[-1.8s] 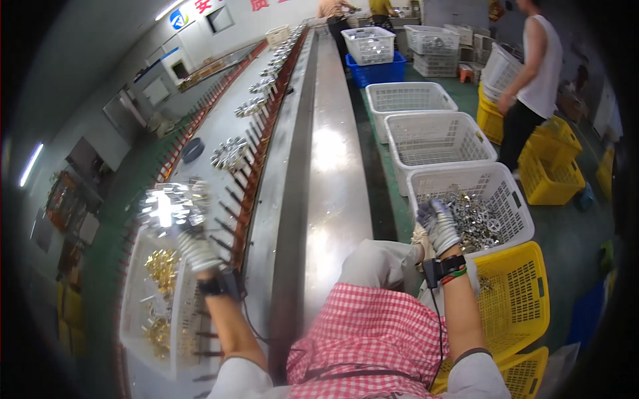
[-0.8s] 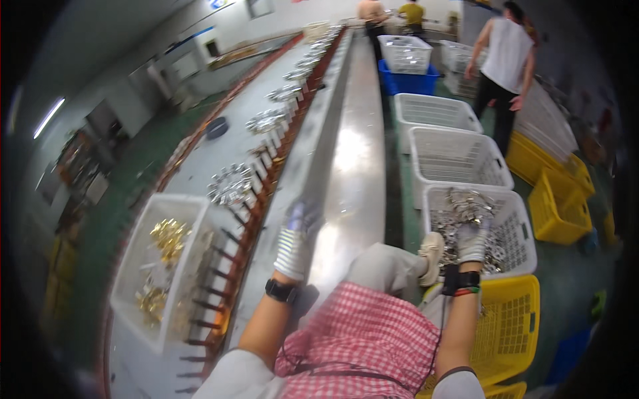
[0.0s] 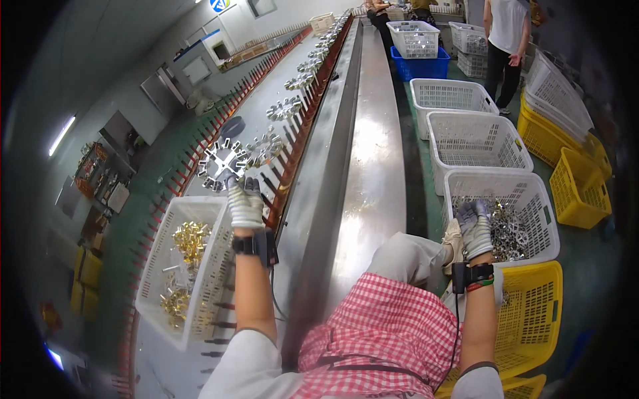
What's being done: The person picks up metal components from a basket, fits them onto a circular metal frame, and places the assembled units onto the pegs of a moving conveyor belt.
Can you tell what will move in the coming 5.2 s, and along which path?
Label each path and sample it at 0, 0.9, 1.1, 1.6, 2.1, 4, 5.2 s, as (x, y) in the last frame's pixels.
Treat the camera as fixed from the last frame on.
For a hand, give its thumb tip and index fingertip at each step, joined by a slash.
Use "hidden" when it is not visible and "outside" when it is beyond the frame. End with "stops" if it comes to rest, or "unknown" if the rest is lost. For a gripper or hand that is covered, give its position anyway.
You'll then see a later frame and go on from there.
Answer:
silver circular frames with metal parts: (224, 165) (427, 240) (455, 216) hidden hidden hidden hidden
silver circular frames with metal parts: (285, 108) (285, 108) (285, 108) (249, 181) (228, 153) hidden hidden
silver circular frames with metal parts: hidden hidden hidden hidden hidden (219, 158) (423, 234)
left hand: (228, 172)/(234, 170) (423, 234)/(424, 238) (386, 202)/(395, 200) (241, 193)/(251, 192) (236, 161)/(242, 163) (223, 167)/(233, 167) (408, 231)/(412, 229)
right hand: (482, 202)/(474, 203) (442, 229)/(426, 223) (471, 205)/(460, 205) (491, 203)/(477, 201) (481, 203)/(473, 200) (488, 202)/(469, 201) (434, 222)/(427, 223)

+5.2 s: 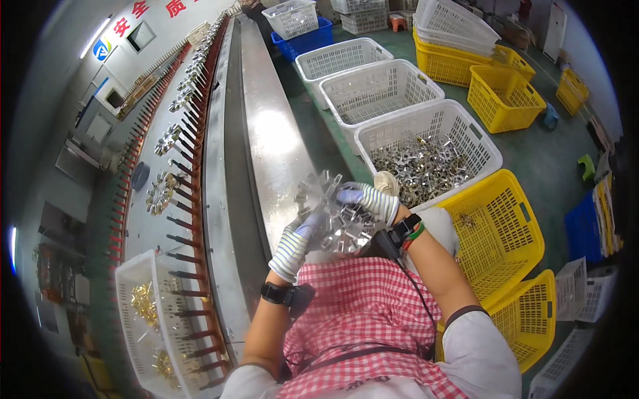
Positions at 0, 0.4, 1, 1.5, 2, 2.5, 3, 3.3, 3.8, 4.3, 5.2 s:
silver circular frames with metal parts: (334, 212) (419, 135) hidden hidden hidden hidden hidden hidden hidden hidden hidden
silver circular frames with metal parts: (161, 193) (161, 193) (122, 229) (137, 228) (318, 225) (404, 154) hidden hidden hidden hidden hidden
silver circular frames with metal parts: hidden hidden hidden hidden (156, 189) (156, 189) (146, 247) (139, 226) (109, 231) (335, 226) hidden
silver circular frames with metal parts: hidden hidden hidden hidden hidden hidden hidden hidden hidden (158, 202) (147, 255)
left hand: (314, 217)/(321, 212) (203, 222)/(214, 211) (140, 232)/(134, 225) (132, 237)/(135, 228) (313, 217)/(322, 207) (206, 214)/(215, 204) (151, 256)/(158, 247) (148, 229)/(152, 225) (117, 253)/(114, 240) (338, 223)/(336, 215) (146, 267)/(151, 256)
right hand: (342, 196)/(336, 198) (429, 142)/(418, 144) (397, 151)/(390, 155) (388, 158)/(385, 159) (354, 190)/(338, 188) (434, 144)/(422, 147) (406, 152)/(397, 156) (398, 156)/(393, 159) (386, 159)/(382, 161) (349, 205)/(339, 200) (405, 152)/(395, 155)

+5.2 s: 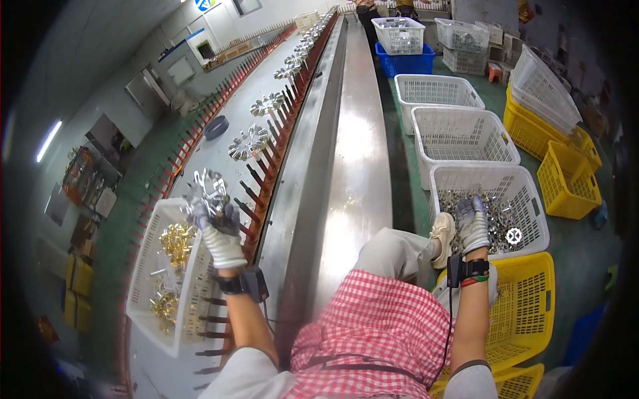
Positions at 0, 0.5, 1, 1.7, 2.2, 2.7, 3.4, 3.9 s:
silver circular frames with metal parts: (207, 197) (209, 177) (385, 226) hidden hidden hidden hidden hidden
silver circular frames with metal parts: hidden hidden (243, 143) (243, 143) (194, 197) (207, 166) (386, 234) (424, 222)
left hand: (199, 207)/(208, 199) (206, 180)/(217, 175) (369, 218)/(378, 219) (240, 196)/(250, 190) (192, 222)/(197, 203) (214, 171)/(221, 166) (378, 231)/(382, 227) (281, 198)/(285, 189)
right hand: (478, 197)/(466, 198) (475, 199)/(466, 200) (432, 215)/(416, 209) (493, 199)/(476, 199) (477, 198)/(465, 199) (473, 197)/(463, 201) (428, 219)/(408, 216) (439, 205)/(429, 206)

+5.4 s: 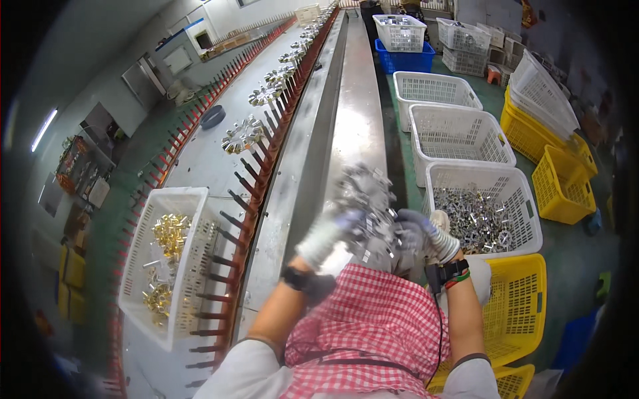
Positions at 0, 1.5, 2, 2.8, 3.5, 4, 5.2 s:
silver circular frames with metal parts: (243, 135) (195, 170) (171, 149) (466, 193) hidden hidden hidden
silver circular frames with metal parts: hidden hidden (246, 133) (246, 133) (187, 184) (178, 155) (442, 195)
silver circular frames with metal parts: hidden hidden hidden hidden hidden (252, 128) (202, 203)
left hand: (357, 214)/(362, 211) (200, 182)/(206, 175) (175, 188)/(176, 171) (290, 200)/(295, 192) (194, 193)/(202, 184) (173, 178)/(177, 160) (192, 220)/(196, 206)
right hand: (426, 220)/(401, 216) (480, 197)/(466, 195) (469, 193)/(457, 195) (464, 204)/(461, 199) (481, 195)/(470, 194) (476, 193)/(464, 193) (459, 196)/(447, 196)

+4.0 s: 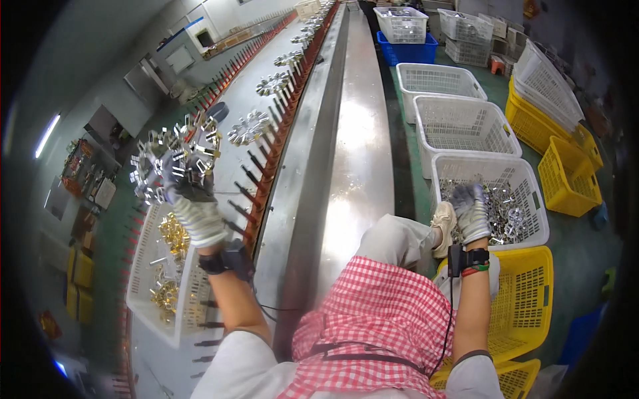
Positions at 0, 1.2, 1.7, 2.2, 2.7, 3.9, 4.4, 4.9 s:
silver circular frames with metal parts: (178, 158) (443, 188) (441, 192) hidden hidden hidden hidden hidden
silver circular frames with metal parts: (250, 128) (204, 203) (203, 169) (245, 121) (507, 200) hidden hidden hidden
silver circular frames with metal parts: hidden hidden hidden hidden (279, 151) (202, 152) (194, 125) (413, 218)
left hand: (175, 180)/(178, 162) (194, 220)/(198, 206) (209, 176)/(220, 170) (227, 151)/(242, 130) (406, 148)/(413, 132) (208, 156)/(221, 153) (195, 144)/(203, 133) (404, 213)/(401, 207)
right hand: (477, 186)/(465, 185) (460, 189)/(449, 189) (461, 191)/(448, 189) (458, 188)/(449, 187) (447, 192)/(439, 192) (455, 192)/(450, 192) (452, 190)/(448, 189) (431, 202)/(421, 202)

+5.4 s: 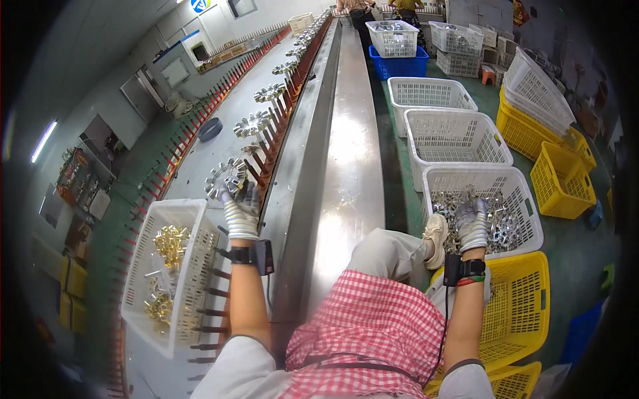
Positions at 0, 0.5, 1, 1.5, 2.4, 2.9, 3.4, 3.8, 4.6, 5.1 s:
silver circular frames with metal parts: (226, 179) (204, 158) (213, 134) (404, 240) hidden hidden hidden hidden hidden hidden
silver circular frames with metal parts: hidden hidden hidden (240, 144) (209, 180) (201, 146) (188, 123) (406, 229) hidden hidden
silver circular frames with metal parts: hidden hidden hidden hidden hidden hidden (287, 108) (287, 108) (233, 169) (200, 167)
left hand: (225, 186)/(237, 182) (205, 170)/(212, 167) (206, 157)/(213, 144) (393, 234)/(395, 230) (205, 196)/(211, 188) (206, 152)/(216, 150) (175, 149)/(181, 137) (387, 219)/(389, 217) (218, 183)/(234, 178) (200, 182)/(210, 172)
right hand: (483, 200)/(469, 199) (470, 198)/(462, 202) (462, 198)/(453, 201) (415, 223)/(406, 219) (475, 198)/(465, 200) (465, 200)/(456, 199) (447, 198)/(436, 198) (421, 219)/(406, 214) (475, 200)/(460, 200) (469, 199)/(458, 203)

